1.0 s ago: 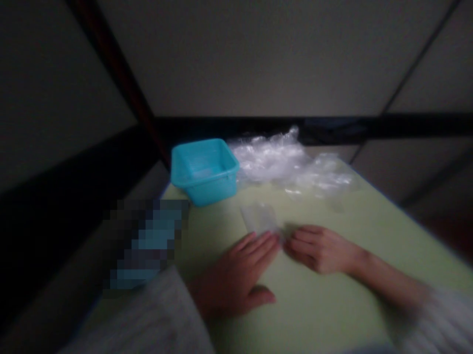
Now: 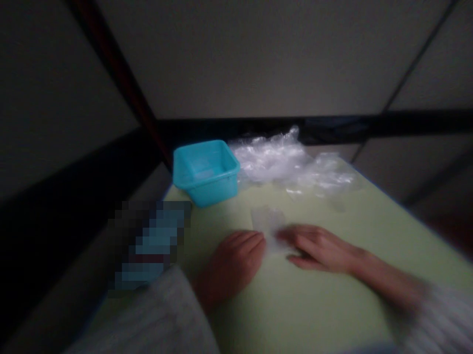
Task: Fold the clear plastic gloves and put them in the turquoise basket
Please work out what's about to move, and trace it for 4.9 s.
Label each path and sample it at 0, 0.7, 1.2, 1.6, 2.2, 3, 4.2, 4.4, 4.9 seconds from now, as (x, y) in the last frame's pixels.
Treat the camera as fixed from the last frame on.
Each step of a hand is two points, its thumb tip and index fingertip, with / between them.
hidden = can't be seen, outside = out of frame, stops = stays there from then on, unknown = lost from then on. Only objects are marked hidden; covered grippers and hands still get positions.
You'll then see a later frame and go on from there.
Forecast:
folded clear plastic glove: (270, 230) (271, 226) (268, 227) (265, 230) (269, 234) (268, 234) (273, 231) (277, 236) (275, 232)
left hand: (260, 252)/(267, 250) (261, 238)/(262, 246) (257, 233)/(254, 218) (257, 230)/(253, 217) (270, 250)/(272, 225) (276, 261)/(270, 228) (261, 240)/(264, 244) (268, 240)/(266, 254) (265, 234)/(265, 216)
right hand: (291, 262)/(284, 252) (280, 226)/(286, 219) (288, 217)/(284, 214) (266, 259)/(262, 221) (266, 259)/(264, 218) (267, 258)/(264, 220) (288, 226)/(286, 231) (286, 221)/(281, 206) (282, 229)/(275, 218)

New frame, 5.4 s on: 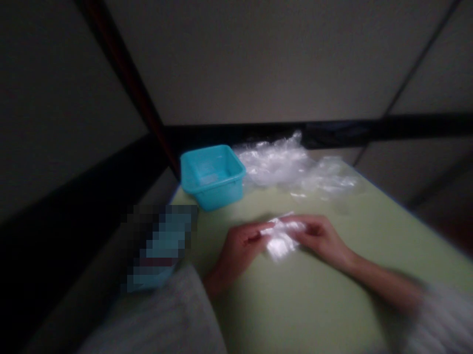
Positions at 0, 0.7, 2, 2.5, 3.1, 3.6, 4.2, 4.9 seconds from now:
folded clear plastic glove: (282, 237) (280, 233) (283, 234) (300, 221) (335, 173) (305, 187) (297, 181) (273, 202)
turquoise plastic basket: (213, 176) (213, 176) (210, 175) (196, 150) (280, 194) (290, 204) (292, 210) (296, 212)
left hand: (271, 238)/(275, 226) (270, 235)/(270, 216) (215, 197)/(212, 191) (221, 190)/(213, 176) (286, 250)/(279, 223) (290, 272)/(283, 227) (293, 275)/(285, 230) (298, 282)/(291, 234)
right hand: (287, 233)/(278, 222) (288, 231)/(282, 222) (290, 233)/(286, 224) (309, 219)/(308, 208) (353, 168)/(339, 158) (312, 181)/(289, 167) (305, 178)/(298, 182) (288, 210)/(285, 216)

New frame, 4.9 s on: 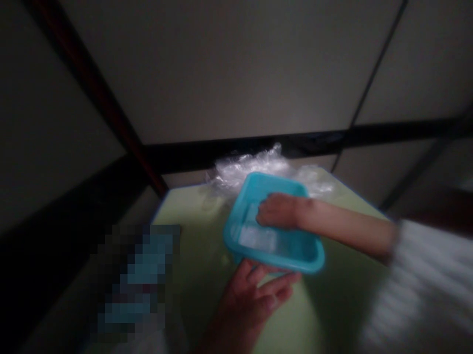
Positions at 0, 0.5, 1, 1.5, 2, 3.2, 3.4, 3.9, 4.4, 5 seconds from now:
folded clear plastic glove: (257, 214) (262, 219) (264, 223) (258, 211) (211, 187) (203, 195) stops
turquoise plastic basket: (273, 224) (276, 224) (278, 225) (270, 213) (209, 184) (197, 192) (197, 192) (201, 195) stops
loose clear plastic glove: hidden hidden hidden hidden hidden (261, 187) (263, 190) (270, 213) (284, 244) (273, 246)
left hand: (275, 296)/(272, 246) (279, 302)/(270, 241) (280, 310)/(273, 256) (272, 310)/(264, 242) (230, 227)/(215, 207) (216, 218)/(202, 210) (215, 219)/(203, 210) (240, 236)/(237, 221) (261, 252)/(257, 265) (245, 231)/(259, 251)
right hand: (271, 221)/(269, 227) (283, 213)/(260, 222) (283, 217)/(261, 225) (298, 170)/(294, 161) (307, 194)/(304, 194) (256, 195)/(251, 173) (272, 205)/(261, 182) (286, 227)/(287, 228) (286, 220)/(289, 218) (290, 224)/(291, 198)

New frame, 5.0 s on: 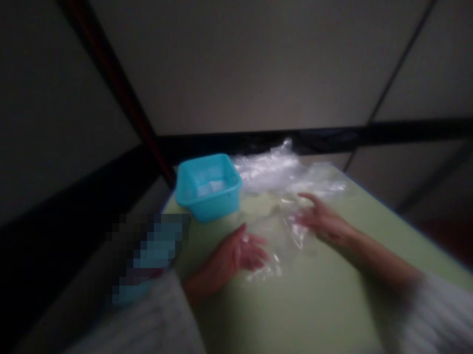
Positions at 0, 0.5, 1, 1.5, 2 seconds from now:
loose clear plastic glove: (277, 241) (296, 289) (301, 286) (291, 275) (296, 267)
left hand: (251, 224)/(263, 244) outside (289, 338)/(296, 281) (277, 316)/(271, 246) (277, 308)/(269, 244)
right hand: (296, 220)/(298, 195) (303, 247)/(285, 216) (292, 233)/(280, 219) (324, 270)/(281, 232) (323, 223)/(308, 207)

